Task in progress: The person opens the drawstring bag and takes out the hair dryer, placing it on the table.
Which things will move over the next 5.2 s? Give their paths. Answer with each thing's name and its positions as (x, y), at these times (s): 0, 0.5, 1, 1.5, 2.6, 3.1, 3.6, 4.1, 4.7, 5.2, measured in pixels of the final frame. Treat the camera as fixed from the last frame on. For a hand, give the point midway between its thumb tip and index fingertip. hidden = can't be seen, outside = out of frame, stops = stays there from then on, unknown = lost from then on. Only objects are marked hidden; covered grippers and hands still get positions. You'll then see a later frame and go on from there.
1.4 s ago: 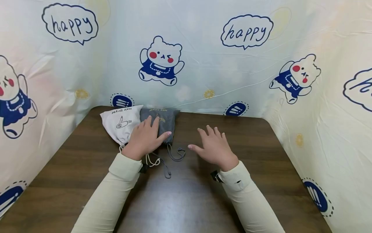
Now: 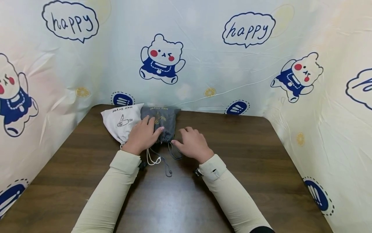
gray drawstring bag: (161, 122) (161, 122) (161, 122) (160, 121) (160, 122) (161, 122) (162, 124) (164, 126) (167, 129) (172, 131)
right hand: (170, 136) (167, 135) (162, 133) (161, 135) (160, 139) (161, 140) (163, 142) (167, 144) (170, 148) (174, 152)

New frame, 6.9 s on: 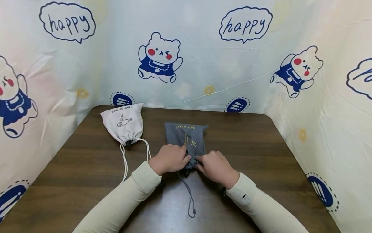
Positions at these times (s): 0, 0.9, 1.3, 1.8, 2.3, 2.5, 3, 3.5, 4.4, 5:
left hand: (181, 156) (183, 159) (179, 163) (177, 169) (176, 167) (177, 165) (178, 159) (181, 153) (181, 147) (181, 147)
right hand: (192, 166) (197, 170) (197, 169) (195, 167) (195, 165) (195, 164) (195, 157) (196, 152) (198, 148) (199, 148)

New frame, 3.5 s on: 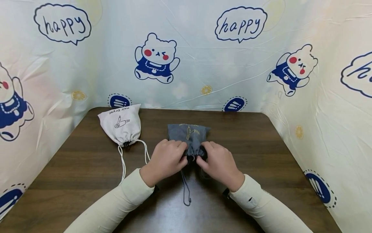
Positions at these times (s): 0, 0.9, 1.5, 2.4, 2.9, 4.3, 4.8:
left hand: (179, 153) (179, 147) (178, 147) (178, 146) (178, 145) (175, 143) (174, 143)
right hand: (194, 151) (196, 148) (197, 148) (197, 147) (198, 147) (200, 146) (201, 146)

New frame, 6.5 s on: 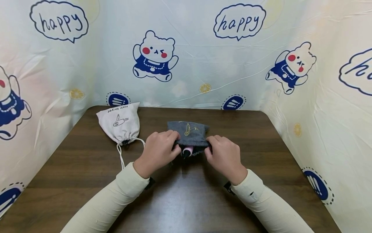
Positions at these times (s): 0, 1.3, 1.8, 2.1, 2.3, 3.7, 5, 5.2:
pink hair dryer: (188, 150) (188, 151) (187, 152) (187, 152) (187, 152) (190, 151) (194, 159) (194, 161)
left hand: (171, 142) (169, 144) (168, 144) (168, 144) (168, 145) (169, 146) (173, 159) (172, 160)
right hand: (203, 143) (203, 143) (203, 143) (204, 143) (204, 143) (208, 141) (205, 152) (202, 156)

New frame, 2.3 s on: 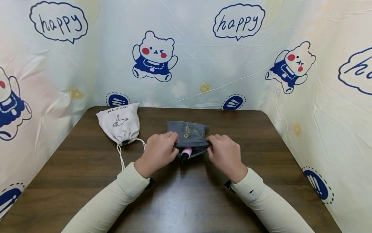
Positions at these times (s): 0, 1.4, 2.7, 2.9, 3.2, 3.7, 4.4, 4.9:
gray drawstring bag: (188, 133) (189, 133) (189, 138) (188, 139) (188, 140) stops
pink hair dryer: (187, 152) (190, 151) (194, 159) (194, 160) stops
left hand: (168, 145) (169, 147) (173, 159) (172, 160) (169, 162) (166, 160) (178, 122) (182, 123)
right hand: (204, 143) (208, 141) (204, 152) (202, 155) (200, 158) (201, 168) (192, 178) (193, 176)

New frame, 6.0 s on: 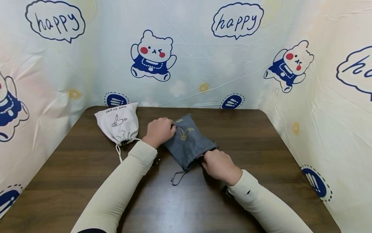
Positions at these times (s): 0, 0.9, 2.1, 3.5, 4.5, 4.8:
left hand: (168, 127) (164, 128) (156, 128) stops
right hand: (201, 166) (205, 155) (204, 152) (209, 147) (212, 147) (212, 147)

